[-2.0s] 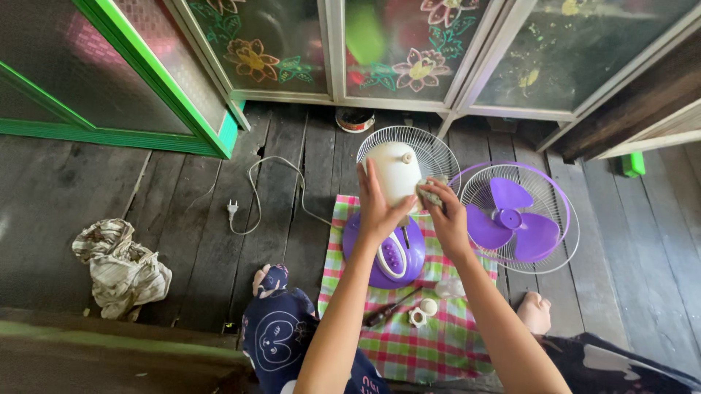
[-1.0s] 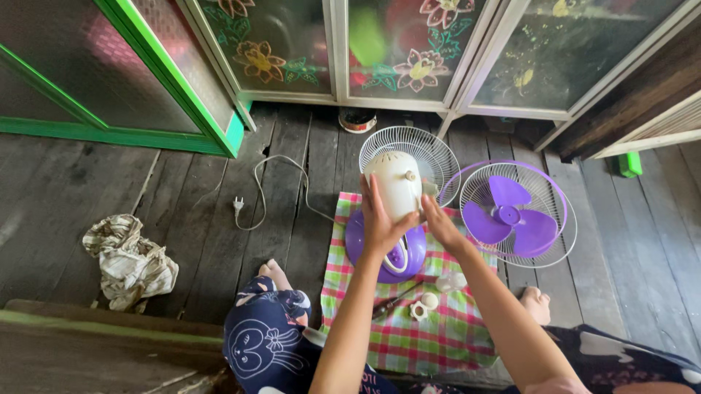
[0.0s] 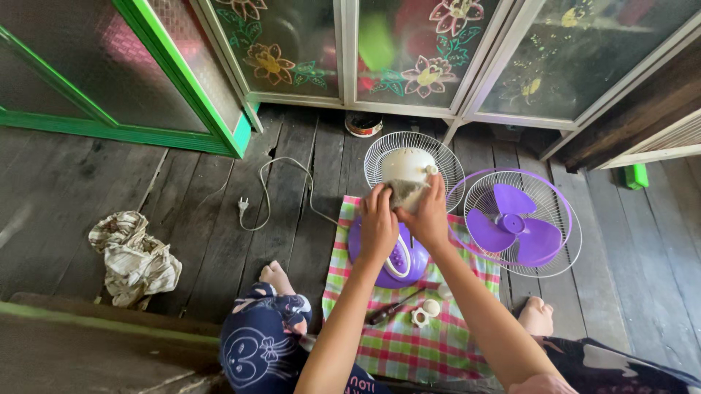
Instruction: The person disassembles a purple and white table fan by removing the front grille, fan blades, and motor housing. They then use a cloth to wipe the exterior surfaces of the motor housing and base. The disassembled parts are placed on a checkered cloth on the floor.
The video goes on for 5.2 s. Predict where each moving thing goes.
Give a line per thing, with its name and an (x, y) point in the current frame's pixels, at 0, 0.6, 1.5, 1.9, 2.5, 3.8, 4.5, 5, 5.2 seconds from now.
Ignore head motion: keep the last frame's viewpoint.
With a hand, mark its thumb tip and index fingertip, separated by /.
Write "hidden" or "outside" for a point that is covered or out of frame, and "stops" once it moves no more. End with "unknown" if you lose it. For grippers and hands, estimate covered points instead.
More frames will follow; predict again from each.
white and purple fan body: (403, 188) (407, 192) (406, 184) (411, 189) (407, 189) (406, 196) (413, 195) (418, 203) (420, 200)
small grey wiping rag: (403, 194) (437, 157) (394, 187) (408, 141) (434, 181) (375, 175) (448, 212) (430, 163) (414, 149)
left hand: (391, 210)/(388, 189) (414, 148)/(415, 154) (395, 201)/(392, 193) (391, 156)/(388, 142) (420, 185)/(418, 162) (376, 183)/(377, 178) (437, 229)/(436, 214) (409, 163)/(407, 147) (403, 163)/(401, 149)
right hand: (400, 208)/(436, 173) (392, 214)/(439, 175) (394, 207)/(434, 170) (395, 208)/(442, 171) (415, 203)/(423, 181) (412, 193)/(439, 172) (449, 219)/(441, 212) (430, 179)/(427, 167) (422, 165)/(412, 161)

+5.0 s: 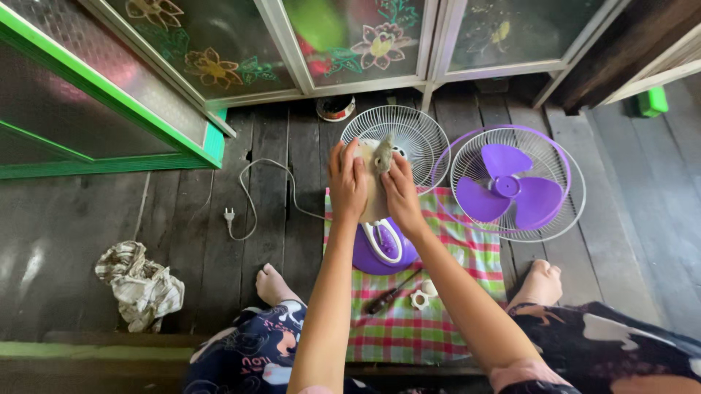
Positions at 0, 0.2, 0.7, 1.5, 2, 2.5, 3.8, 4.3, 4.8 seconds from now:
small grey wiping rag: (382, 156) (372, 139) (411, 188) (411, 182) (400, 196) (395, 209) (413, 191) (399, 220) (379, 240)
right hand: (385, 174)/(381, 160) (383, 155)/(373, 152) (407, 204)/(403, 201) (407, 190)/(406, 191) (399, 206)/(405, 196) (393, 222)/(396, 214) (407, 202)/(402, 198) (386, 226)/(391, 217) (386, 235)/(380, 233)

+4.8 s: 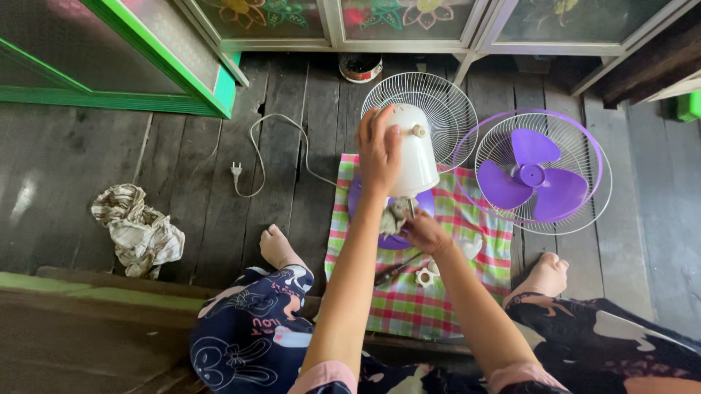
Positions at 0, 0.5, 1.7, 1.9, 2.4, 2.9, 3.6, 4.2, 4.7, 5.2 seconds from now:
white and purple fan body: (410, 170) (397, 174) (407, 152) (416, 150) (425, 164) (424, 165) (414, 162) stops
small grey wiping rag: (396, 216) (464, 174) (409, 163) (413, 133) (472, 114) (400, 136) (384, 146) (395, 140) (397, 149) (397, 165)
left hand: (398, 130)/(392, 109) (372, 213)/(370, 199) (402, 180)/(402, 167) (420, 147)/(416, 121) (455, 103)/(457, 118) (398, 147)/(395, 123) (394, 159)/(373, 137) (395, 146)/(396, 130) (389, 149)/(393, 139) (387, 169)/(386, 168)
right hand: (405, 212)/(398, 208) (453, 196)/(460, 189) (431, 145)/(455, 115) (439, 150)/(454, 123) (439, 151)/(464, 124) (441, 146)/(464, 122) (436, 144)/(462, 118) (435, 140)/(456, 114) stops

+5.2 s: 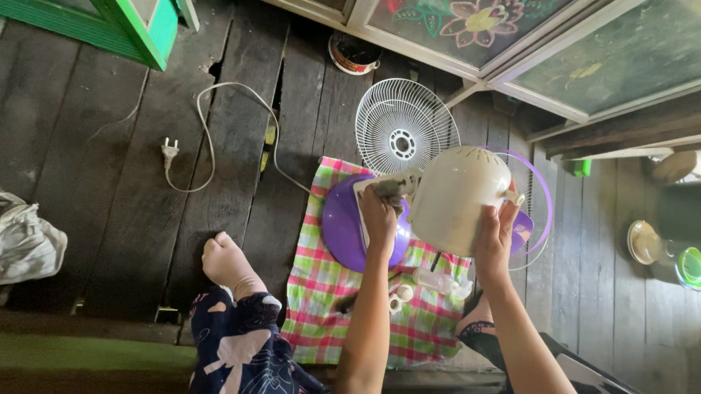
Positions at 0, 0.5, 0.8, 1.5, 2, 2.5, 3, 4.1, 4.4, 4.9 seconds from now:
white and purple fan body: (441, 208) (438, 208) (434, 213) (421, 214) (396, 189) (386, 198) (350, 222) (361, 232) (394, 244) (372, 242)
small grey wiping rag: (391, 190) (399, 178) (354, 185) (356, 258) (411, 300) hidden hidden hidden hidden hidden
clear spray bottle: (440, 282) (440, 282) (440, 282) (440, 282) (440, 282) (440, 282) (443, 279) (430, 290) (433, 294) (450, 261)
left hand: (379, 192)/(376, 189) (389, 181)/(399, 169) (361, 185)/(364, 180) (360, 259)/(356, 256) (408, 297)/(405, 285) (379, 193)/(372, 170) (341, 209)/(335, 191) (330, 199)/(327, 174) (474, 228)/(471, 181) (437, 241)/(414, 194)
right hand: (492, 206)/(510, 178) (488, 208)/(510, 179) (482, 212)/(505, 183) (480, 217)/(498, 185) (410, 298)/(409, 288) (410, 292)/(447, 275) (435, 279)/(450, 259) (417, 240)/(404, 247) (409, 242)/(401, 252) (428, 266)/(455, 245)

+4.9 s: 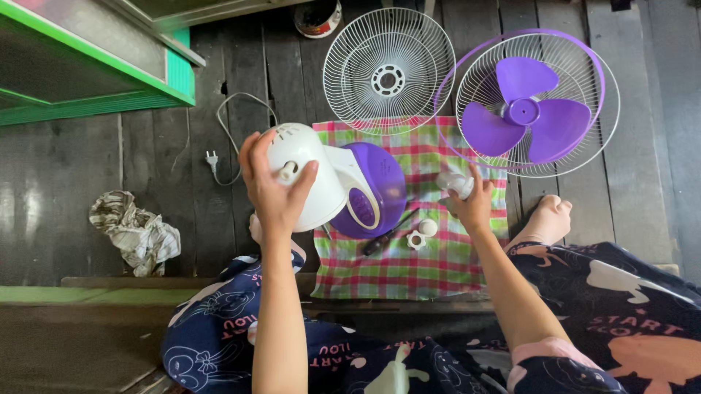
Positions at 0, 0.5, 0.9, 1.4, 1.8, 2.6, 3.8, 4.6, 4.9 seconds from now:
white and purple fan body: (320, 186) (312, 220) (314, 241) (334, 208) (344, 191) (310, 191) (297, 184) (321, 167) (333, 150)
small grey wiping rag: hidden (416, 209) (341, 187) (370, 177) (375, 163) (347, 168) (393, 226) (389, 209) (393, 201)
left hand: (314, 166)/(273, 136) (302, 225)/(258, 191) (314, 264)/(266, 224) (338, 191)/(306, 144) (351, 167)/(314, 122) (290, 181)/(256, 142) (279, 167)/(249, 139) (328, 153)/(279, 125) (310, 146)/(278, 122)
right hand: (449, 195)/(472, 165) (425, 205)/(432, 198) (353, 197)/(348, 188) (363, 175)/(363, 166) (367, 171)/(367, 158) (350, 175)/(350, 173) (393, 244)/(385, 233) (391, 222)/(388, 214) (395, 208)/(393, 197)

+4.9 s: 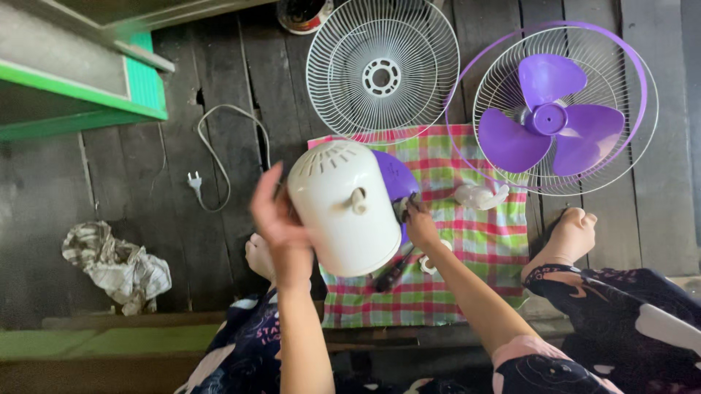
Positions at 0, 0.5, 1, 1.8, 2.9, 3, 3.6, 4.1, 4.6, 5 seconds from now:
white and purple fan body: (350, 210) (333, 214) (337, 221) (339, 219) (340, 214) (339, 213) (337, 205) (344, 195) (344, 195) (337, 186)
small grey wiping rag: (405, 206) (410, 218) (372, 162) (380, 162) (401, 246) (398, 249) (393, 214) (399, 236) (361, 213) (373, 202)
left hand: (322, 212)/(277, 174) (328, 192)/(332, 182) (323, 183)/(329, 175) (324, 178)/(333, 173) (324, 177)/(339, 175) (324, 177)/(339, 174) (325, 178)/(343, 177) (369, 211)/(383, 215) (356, 215)/(339, 203) (406, 210)/(406, 201)
right hand: (408, 215)/(405, 201) (411, 236)/(402, 223) (378, 176)/(367, 160) (385, 181)/(376, 165) (407, 252)/(396, 233) (405, 255)/(395, 242) (385, 234)/(384, 223) (405, 246)/(405, 232) (403, 183)/(424, 137) (317, 212)/(318, 141)

